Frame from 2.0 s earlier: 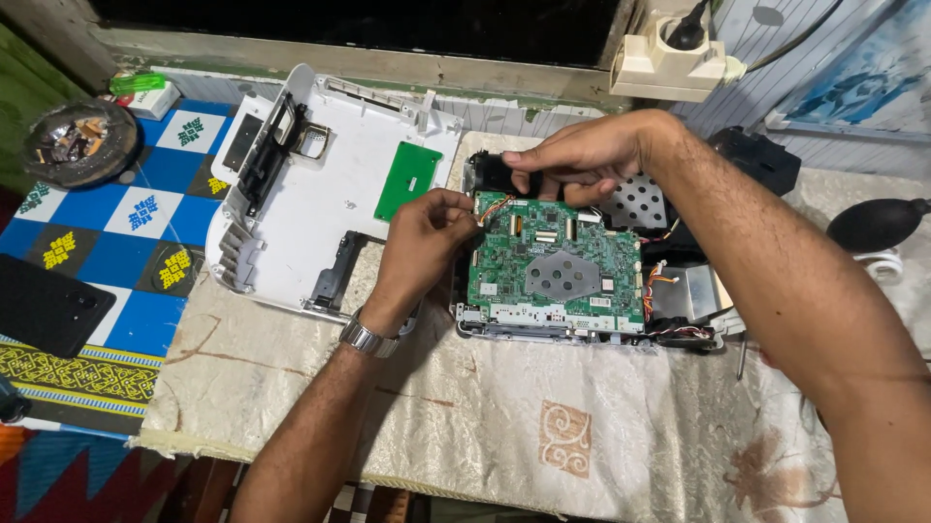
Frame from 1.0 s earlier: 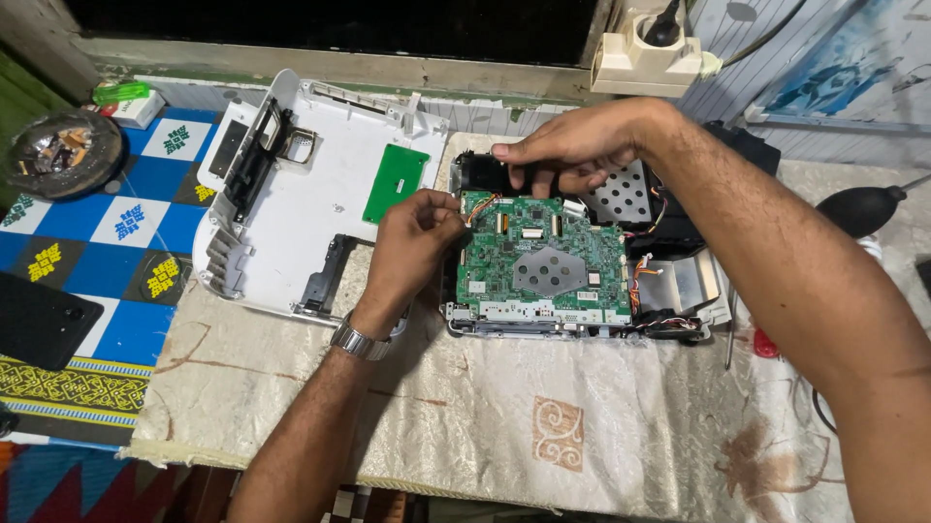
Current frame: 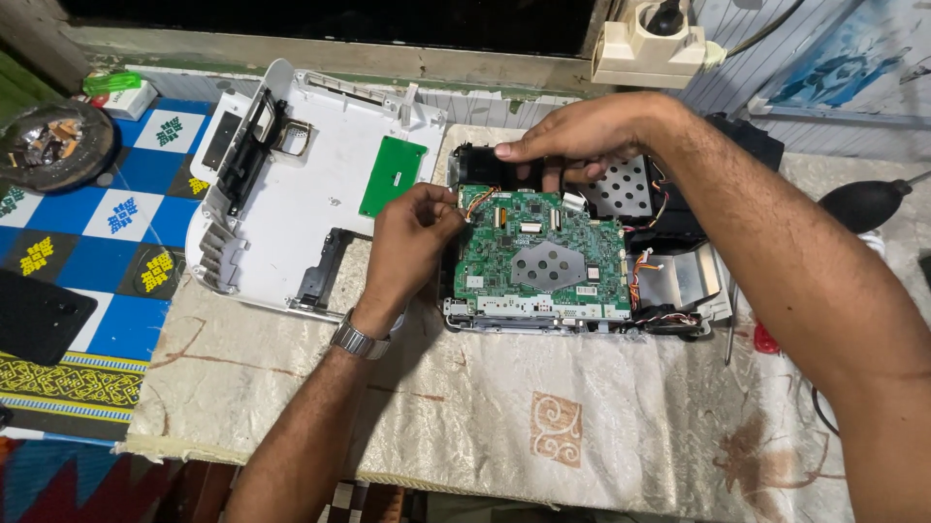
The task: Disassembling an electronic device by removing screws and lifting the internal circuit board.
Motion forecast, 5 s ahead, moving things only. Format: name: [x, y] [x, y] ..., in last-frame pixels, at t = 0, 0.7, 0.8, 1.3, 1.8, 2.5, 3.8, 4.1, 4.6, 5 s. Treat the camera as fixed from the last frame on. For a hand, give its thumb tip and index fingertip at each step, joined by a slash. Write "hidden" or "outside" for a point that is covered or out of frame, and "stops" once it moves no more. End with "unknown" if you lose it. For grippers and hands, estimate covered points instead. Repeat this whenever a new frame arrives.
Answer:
right hand: [499, 157]/[524, 185] [503, 161]/[512, 171] [502, 161]/[511, 172] [498, 162]/[525, 189] [490, 161]/[525, 185] [481, 160]/[492, 171] [465, 132]/[479, 171] [479, 141]/[488, 160] [514, 165]/[532, 169] [540, 171]/[552, 174]

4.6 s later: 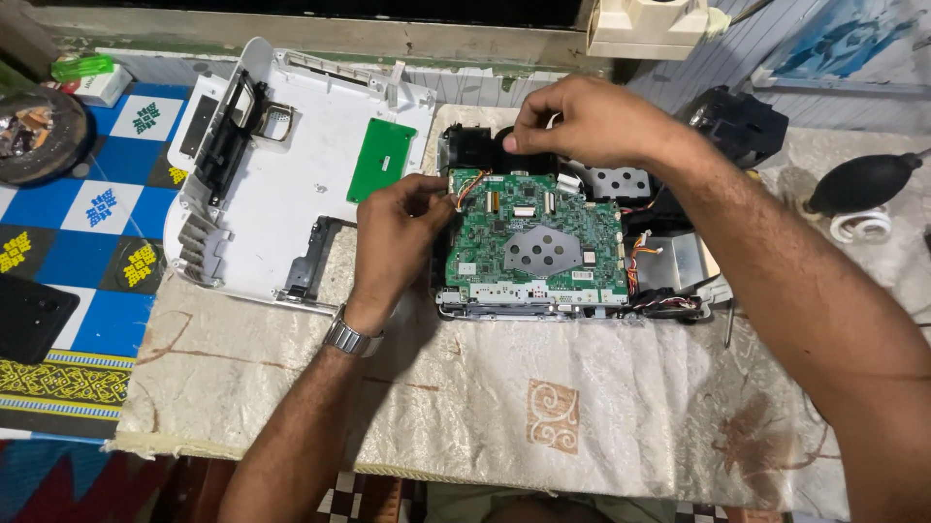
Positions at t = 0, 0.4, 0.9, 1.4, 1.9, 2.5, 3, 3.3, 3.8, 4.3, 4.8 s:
curved metal tweezers: hidden hidden hidden hidden hidden hidden [698, 222] [602, 209] [572, 204] stops
left hand: [453, 201]/[451, 189] [458, 200]/[448, 185] [460, 202]/[450, 185] [459, 202]/[452, 182] [455, 200]/[451, 185] [445, 181]/[452, 173] [430, 183]/[440, 176] [438, 190]/[449, 182] [463, 206]/[469, 190] stops
right hand: [506, 145]/[525, 149] [533, 150]/[546, 153] [637, 126]/[654, 139] [755, 179]/[779, 190] [825, 245]/[820, 240] [784, 227]/[798, 230] [700, 214]/[689, 206] [623, 229]/[613, 207] [581, 200]/[581, 193] [576, 201]/[573, 194] [575, 204]/[572, 192]

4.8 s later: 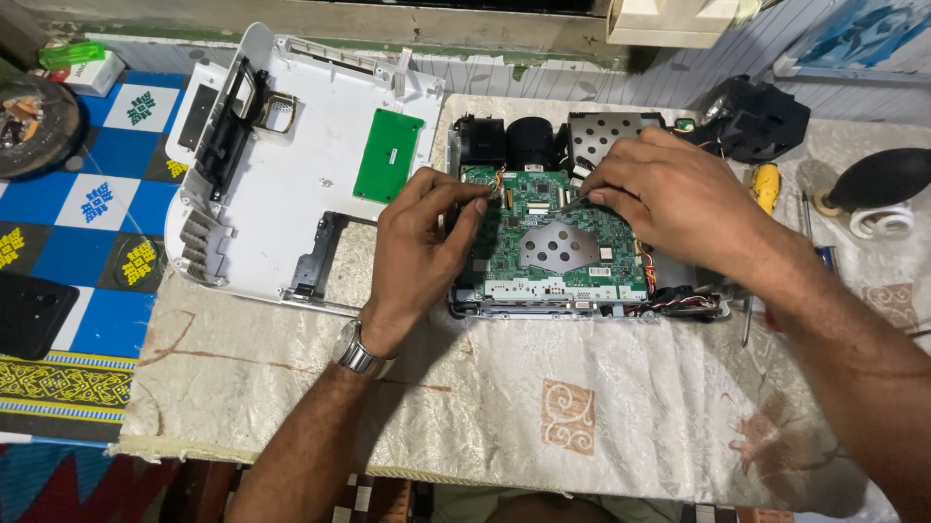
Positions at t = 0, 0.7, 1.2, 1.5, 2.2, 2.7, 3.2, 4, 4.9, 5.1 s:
green main circuit board: [550, 237] [553, 237] [565, 244] [568, 246] [569, 247] [569, 245] [583, 248] [560, 250] [574, 233] [574, 233]
curved metal tweezers: [583, 199] [586, 193] [583, 201] [583, 199] [581, 202] [581, 200] [592, 194] [594, 187] [578, 214] [601, 264]
left hand: [479, 201]/[489, 191] [487, 206]/[497, 193] [523, 229]/[527, 208] [526, 221]/[538, 206] [529, 213]/[539, 214] [532, 206]/[540, 206] [540, 200]/[540, 194] [470, 202]/[497, 174] [532, 205]/[546, 178] [564, 236]/[589, 207]
right hand: [594, 200]/[589, 187] [602, 201]/[594, 183] [597, 201]/[593, 191] [596, 201]/[596, 192] [596, 200]/[591, 200] [596, 197]/[593, 198] [608, 198]/[603, 193] [602, 196]/[603, 177] [562, 238]/[558, 193] [577, 265]/[588, 233]

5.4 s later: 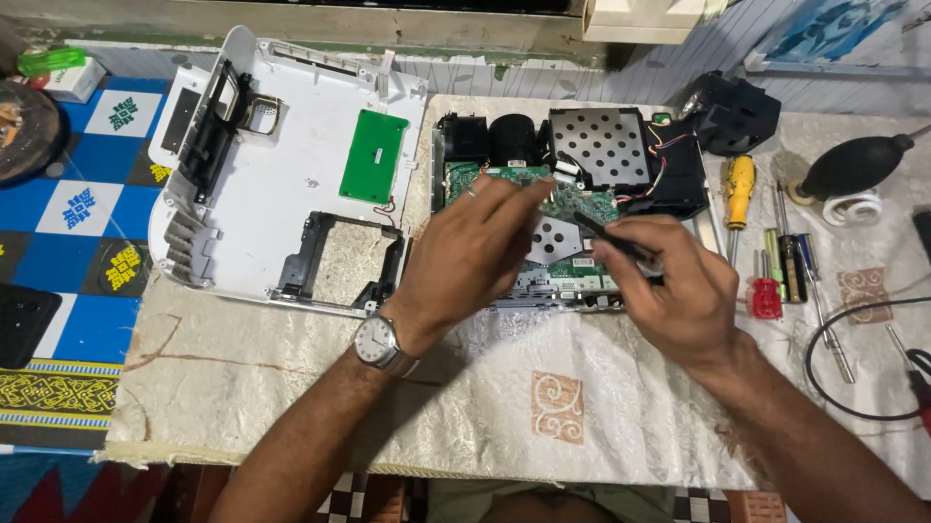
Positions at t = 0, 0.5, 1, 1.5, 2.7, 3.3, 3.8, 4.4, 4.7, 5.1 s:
green main circuit board: [550, 232] [550, 232] [516, 220] [499, 226] [482, 229] [488, 229] [521, 227] stops
curved metal tweezers: [608, 238] [575, 226] [555, 226] [539, 212] [509, 222] [506, 222] [601, 138] [483, 102] [472, 107] [471, 103]
left hand: [528, 222]/[551, 195] [551, 262]/[550, 250] [463, 199]/[471, 186] [457, 199]/[464, 191] [451, 186]/[452, 181] [445, 191]/[439, 177] [450, 188]/[444, 172] [451, 197]/[443, 172] stops
right hand: [606, 243]/[610, 229] [587, 268]/[573, 239] [569, 240]/[573, 232] [565, 232]/[543, 214] [510, 242]/[519, 218] [513, 245]/[515, 223] [626, 149]/[621, 170] [474, 125]/[516, 141] [456, 125]/[504, 137] [457, 120]/[494, 130]

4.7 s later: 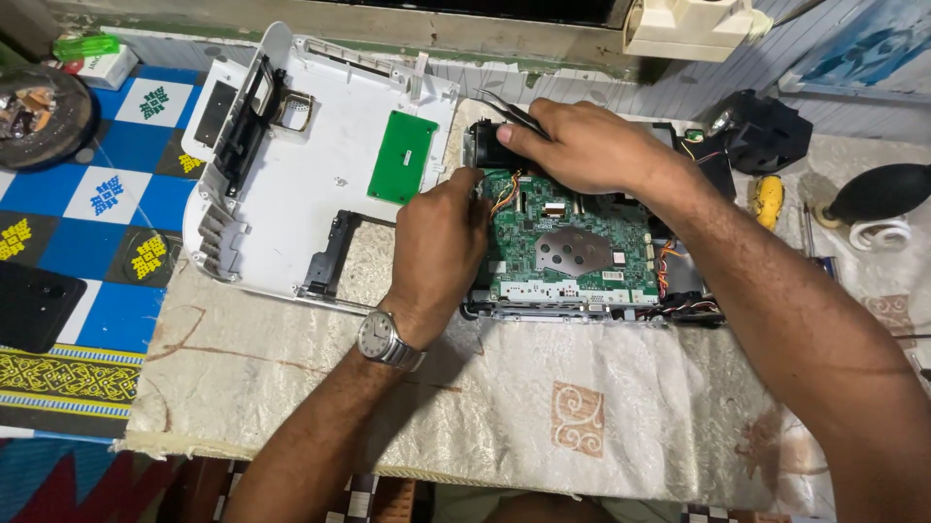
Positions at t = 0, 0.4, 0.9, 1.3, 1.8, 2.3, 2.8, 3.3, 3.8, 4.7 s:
curved metal tweezers: [515, 115] [514, 111] [511, 115] [510, 106] [512, 97] [510, 88] [516, 88] [501, 104] [516, 102] [514, 114]
left hand: [481, 203]/[479, 181] [481, 207]/[478, 182] [482, 206]/[480, 182] [485, 206]/[484, 180] [486, 207]/[482, 184] [488, 205]/[483, 179] [487, 206]/[482, 181] [489, 206]/[483, 186] [488, 206]/[482, 185] [521, 222]/[526, 187]
right hand: [500, 132]/[543, 146] [500, 127]/[533, 138] [494, 137]/[528, 149] [490, 133]/[515, 151] [504, 127]/[521, 139] [508, 121]/[526, 91] [506, 116]/[519, 139] [496, 135]/[516, 97] [502, 128]/[532, 144] [506, 149]/[514, 154]

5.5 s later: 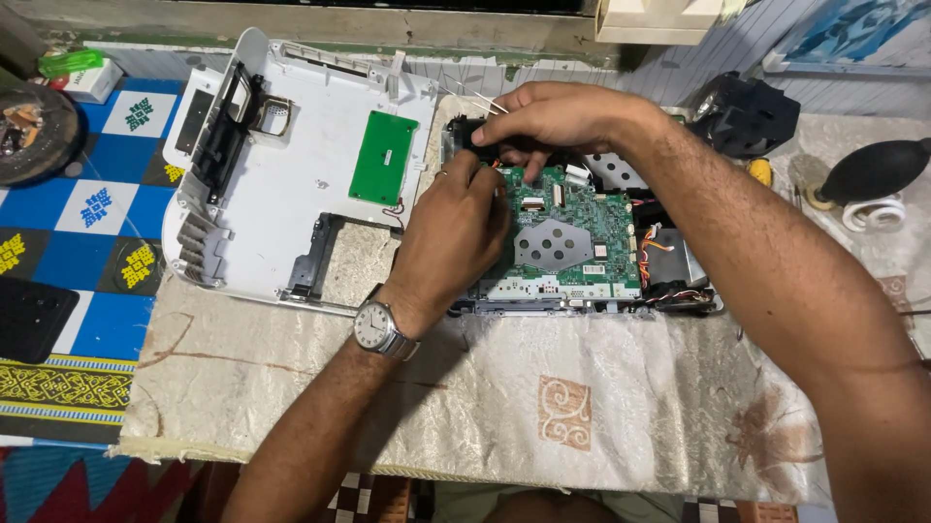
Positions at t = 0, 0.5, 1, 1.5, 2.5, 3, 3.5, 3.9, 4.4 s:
curved metal tweezers: [490, 106] [497, 89] [532, 66] [545, 58] [480, 94] [483, 93] [477, 97] [479, 83] [489, 87]
left hand: [501, 204]/[493, 192] [505, 206]/[494, 194] [499, 205]/[493, 198] [488, 216]/[490, 190] [467, 198]/[457, 165] [471, 196]/[460, 166] [469, 196]/[460, 157] [465, 196]/[458, 160] [462, 198]/[465, 182]
right hand: [475, 143]/[490, 150] [484, 124]/[503, 139] [518, 100]/[520, 107] [557, 70]/[561, 81] [468, 120]/[496, 77] [472, 125]/[503, 73] [461, 124]/[492, 75] [480, 120]/[501, 76] [497, 123]/[486, 126]

